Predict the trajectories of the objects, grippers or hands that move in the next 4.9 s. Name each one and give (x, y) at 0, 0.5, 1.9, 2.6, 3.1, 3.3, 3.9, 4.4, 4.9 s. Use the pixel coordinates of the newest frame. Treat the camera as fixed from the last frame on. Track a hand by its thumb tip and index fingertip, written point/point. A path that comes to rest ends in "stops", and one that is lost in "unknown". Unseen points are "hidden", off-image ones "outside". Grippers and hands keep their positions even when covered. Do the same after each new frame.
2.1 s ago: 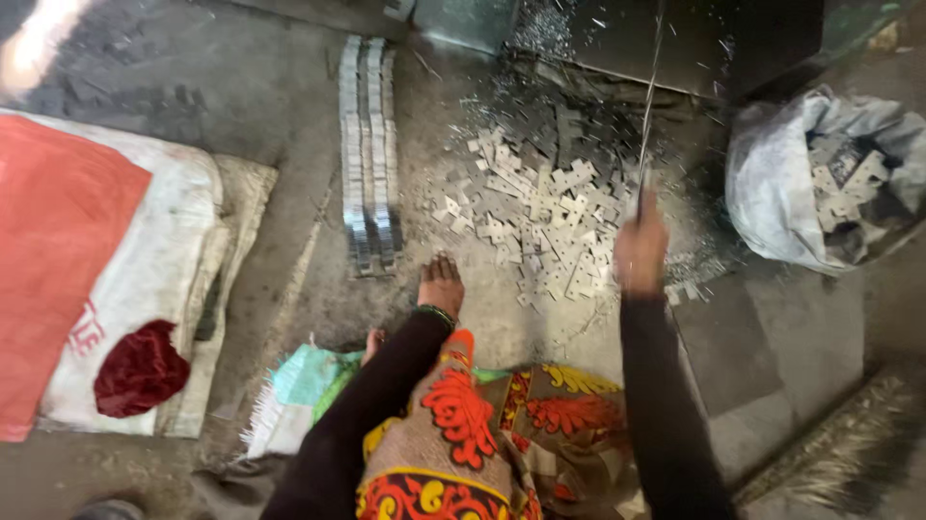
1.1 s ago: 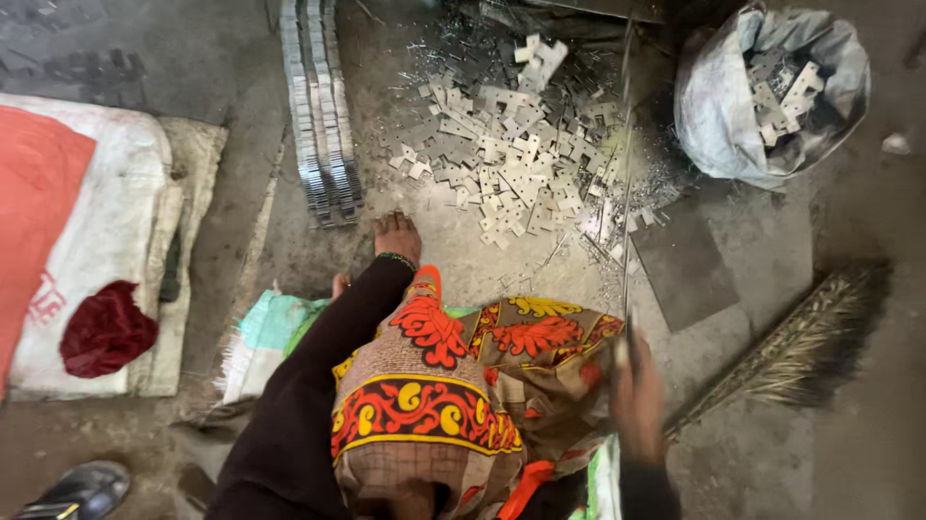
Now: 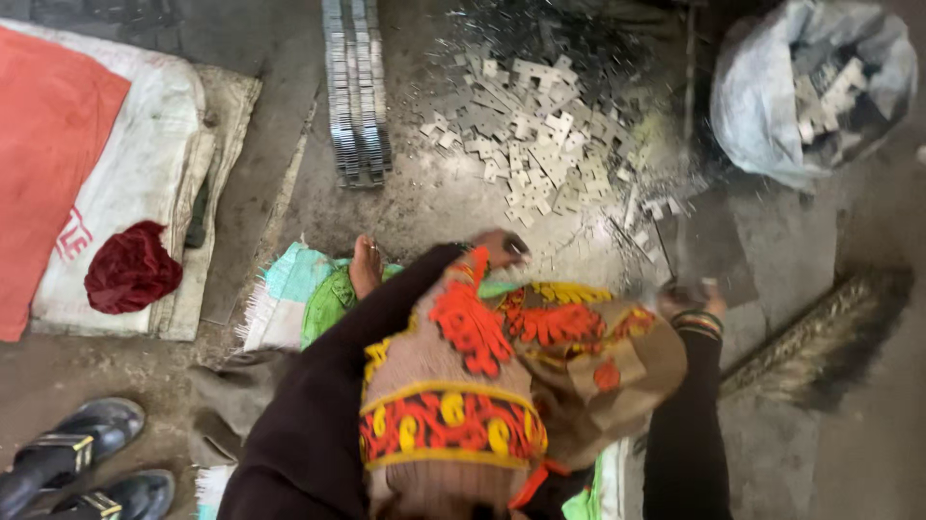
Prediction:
long twisted metal wire: (689, 123) (688, 92) stops
small stack of notched metal plates: (514, 250) hidden (472, 186) (457, 185) (453, 196) (456, 200) (448, 198) (453, 209) (460, 203)
left hand: (518, 269)/(522, 252) (476, 283)/(475, 272) (470, 155)/(500, 173) (433, 154)/(471, 171) (441, 169)/(475, 181) (445, 171)/(475, 186) (436, 165)/(464, 183) (456, 188)/(470, 192) (450, 173)/(477, 184)
right hand: (741, 254)/(762, 238) (614, 176)/(618, 159) (567, 128)/(573, 88) (552, 185)/(572, 161) (523, 197)/(512, 168) (520, 199)/(513, 175) (516, 184)/(522, 167) (575, 204)/(552, 189) (548, 172)/(540, 144)

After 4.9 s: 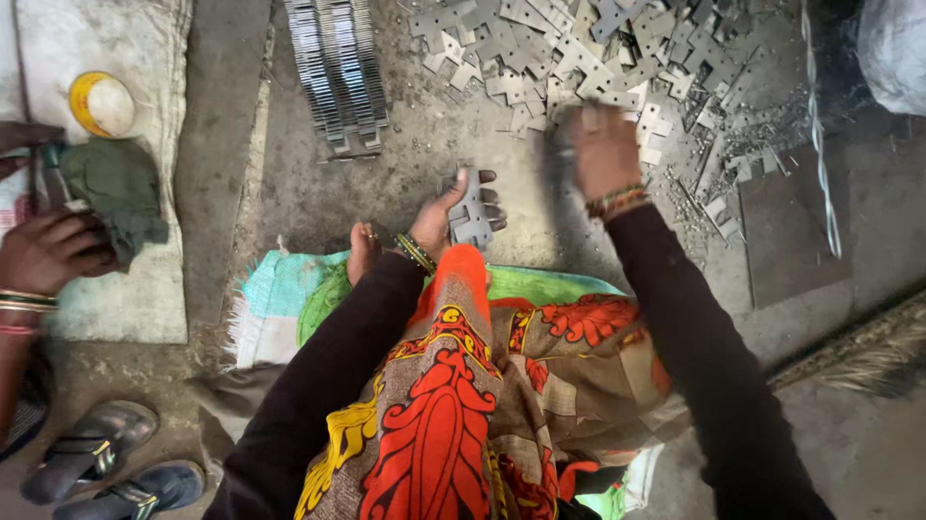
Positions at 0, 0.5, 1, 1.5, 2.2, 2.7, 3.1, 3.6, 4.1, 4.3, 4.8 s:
small stack of notched metal plates: (469, 211) (466, 186) (458, 193) (461, 195) (458, 192) (455, 185) (445, 187) (430, 213) (419, 208) (419, 201) (416, 199)
left hand: (456, 174)/(490, 182) (431, 158)/(479, 170) (444, 155)/(479, 167) (433, 158)/(479, 174) (444, 157)/(477, 167) (454, 155)/(469, 170) (438, 160)/(461, 174) (435, 211)/(451, 206) (412, 179)/(433, 181) (416, 178)/(439, 185) (408, 172)/(438, 182)
right hand: (584, 161)/(577, 125) (551, 141)/(556, 129) (559, 143)/(563, 117) (578, 129)/(597, 92) (582, 141)/(580, 107) (628, 139)/(688, 112) (473, 144)/(483, 106) (501, 165)/(472, 120) (485, 160)/(482, 128) (516, 159)/(515, 135) (527, 179)/(537, 170)

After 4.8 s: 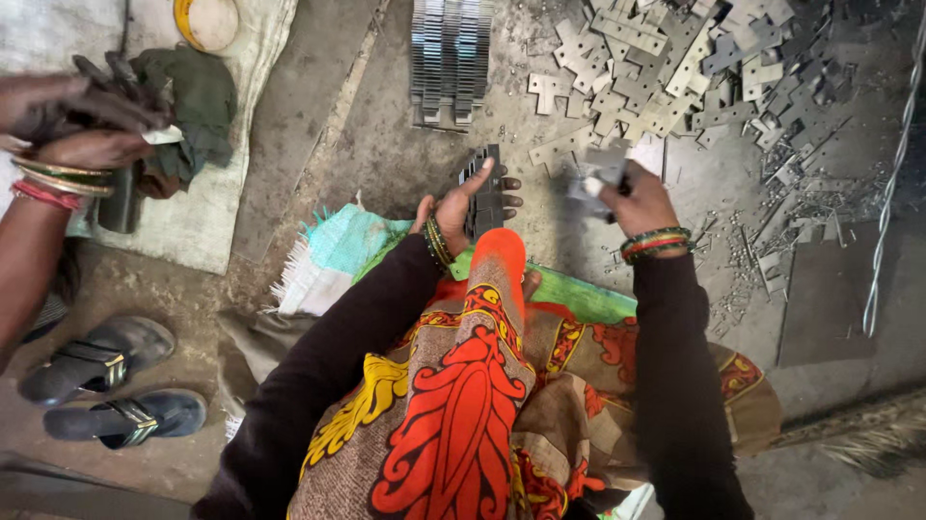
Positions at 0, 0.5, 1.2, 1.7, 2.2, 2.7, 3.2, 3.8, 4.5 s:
small stack of notched metal plates: (485, 194) (488, 200) (495, 201) (499, 196) (506, 195) (508, 199) (509, 195) (504, 200) (502, 192)
left hand: (485, 165)/(510, 182) (479, 162)/(514, 180) (474, 160)/(515, 170) (463, 152)/(514, 168) (492, 160)/(531, 173) (489, 161)/(534, 177) (505, 169)/(535, 185) stops
right hand: (598, 198)/(608, 191) (579, 196)/(584, 160) (588, 209)/(590, 166) (554, 214)/(555, 179) (602, 184)/(613, 157) (641, 209)/(640, 174) (630, 221)/(640, 194) (634, 199)/(648, 184) (613, 194)/(607, 152)

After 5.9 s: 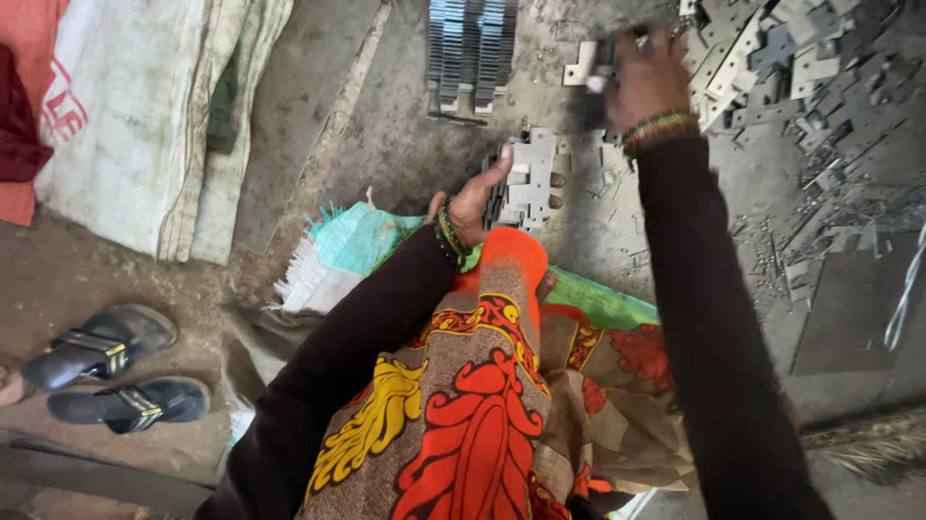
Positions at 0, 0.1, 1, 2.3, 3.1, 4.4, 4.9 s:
left hand: (501, 158)/(546, 157) (511, 154)/(548, 157) (508, 154)/(540, 166) (508, 162)/(543, 164) (505, 163)/(547, 169) (519, 177)/(541, 176) (499, 162)/(534, 171)
right hand: (610, 85)/(619, 49) (625, 89)/(641, 46) (610, 154)/(619, 121) (638, 194)/(659, 164) (637, 162)/(654, 119) (649, 185)/(683, 177) (646, 178)/(675, 175)

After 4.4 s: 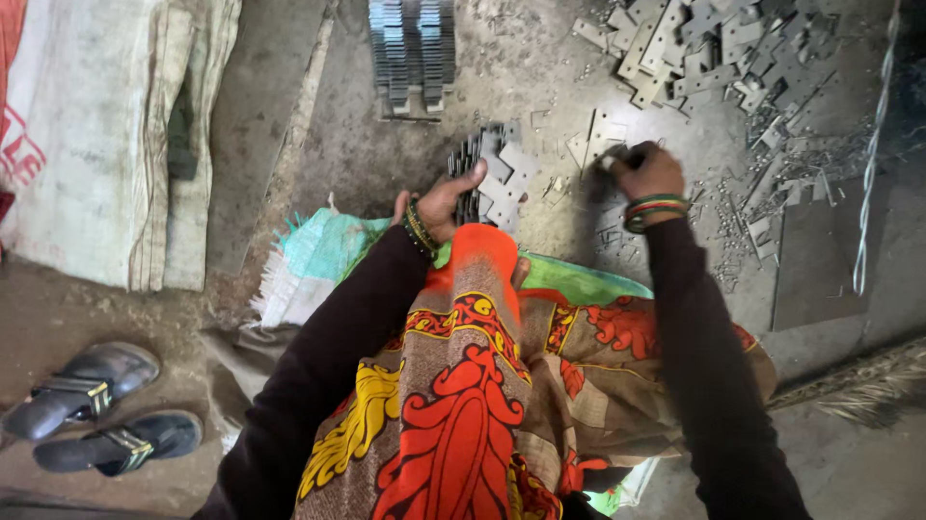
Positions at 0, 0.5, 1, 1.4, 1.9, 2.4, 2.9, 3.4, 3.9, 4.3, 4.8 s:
small stack of notched metal plates: (489, 176) (498, 182) (480, 163) (464, 161) (449, 156) (449, 155) (468, 171) (501, 148) (477, 184) (497, 180) (488, 164)
left hand: (478, 168)/(501, 166) (459, 156)/(494, 162) (452, 150)/(483, 148) (421, 128)/(470, 126) (404, 118)/(455, 121) (406, 122)/(449, 117) (457, 152)/(477, 153) (470, 125)/(496, 124) (466, 213)/(454, 129) (473, 222)/(471, 142) (470, 206)/(467, 133)
right hand: (606, 166)/(637, 156) (602, 160)/(629, 155) (584, 175)/(613, 150) (573, 169)/(588, 163) (670, 148)/(691, 147) (624, 147)/(632, 139) (516, 176)/(511, 141) (479, 194)/(521, 151) (480, 219)/(489, 161) (496, 209)/(543, 149) (480, 201)/(513, 140)

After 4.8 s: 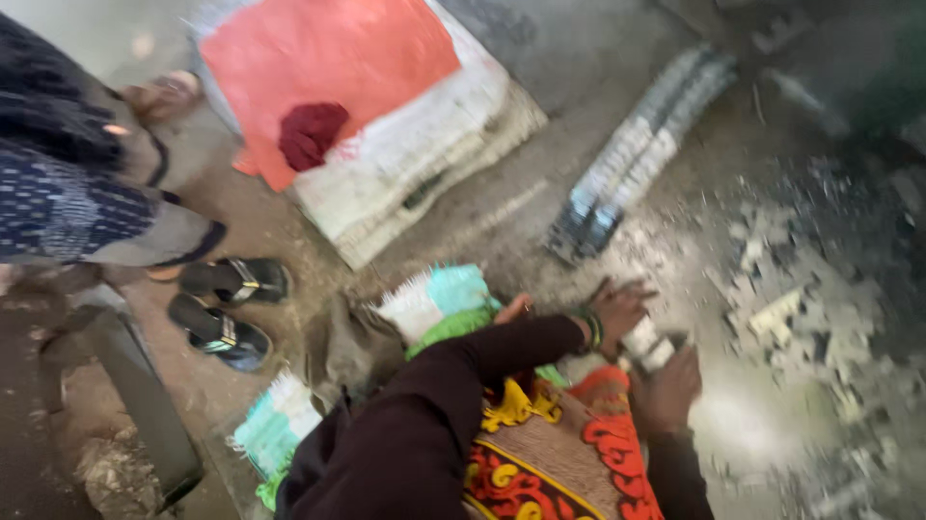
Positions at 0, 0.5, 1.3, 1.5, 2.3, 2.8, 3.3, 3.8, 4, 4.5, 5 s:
small stack of notched metal plates: (648, 344) (641, 342) (643, 344) (642, 344) (644, 343) (646, 339) (626, 339) (585, 233) (581, 233) (586, 243) (591, 242)
long row of stacked metal plates: (638, 152) (638, 152) (639, 171) (637, 172) (644, 166) (653, 169) (634, 167) (652, 148) (652, 148) (646, 167) (647, 172)
left hand: (614, 365)/(643, 314) (580, 238)/(618, 194) (571, 241)/(594, 244) (566, 247)/(575, 253) (569, 235)/(591, 228) (595, 218)/(621, 187) (578, 191)/(570, 178) (561, 190)/(576, 191) (571, 197)/(580, 187) (573, 195)/(583, 187) (568, 241)/(584, 195)
right hand: (627, 365)/(679, 339) (636, 367)/(680, 333) (635, 373)/(685, 335) (636, 371)/(684, 334) (636, 371)/(685, 336) (636, 360)/(681, 339) (643, 343)/(638, 333) (586, 255)/(609, 208) (582, 253)/(612, 197) (601, 237)/(645, 215) (598, 261)/(643, 228)

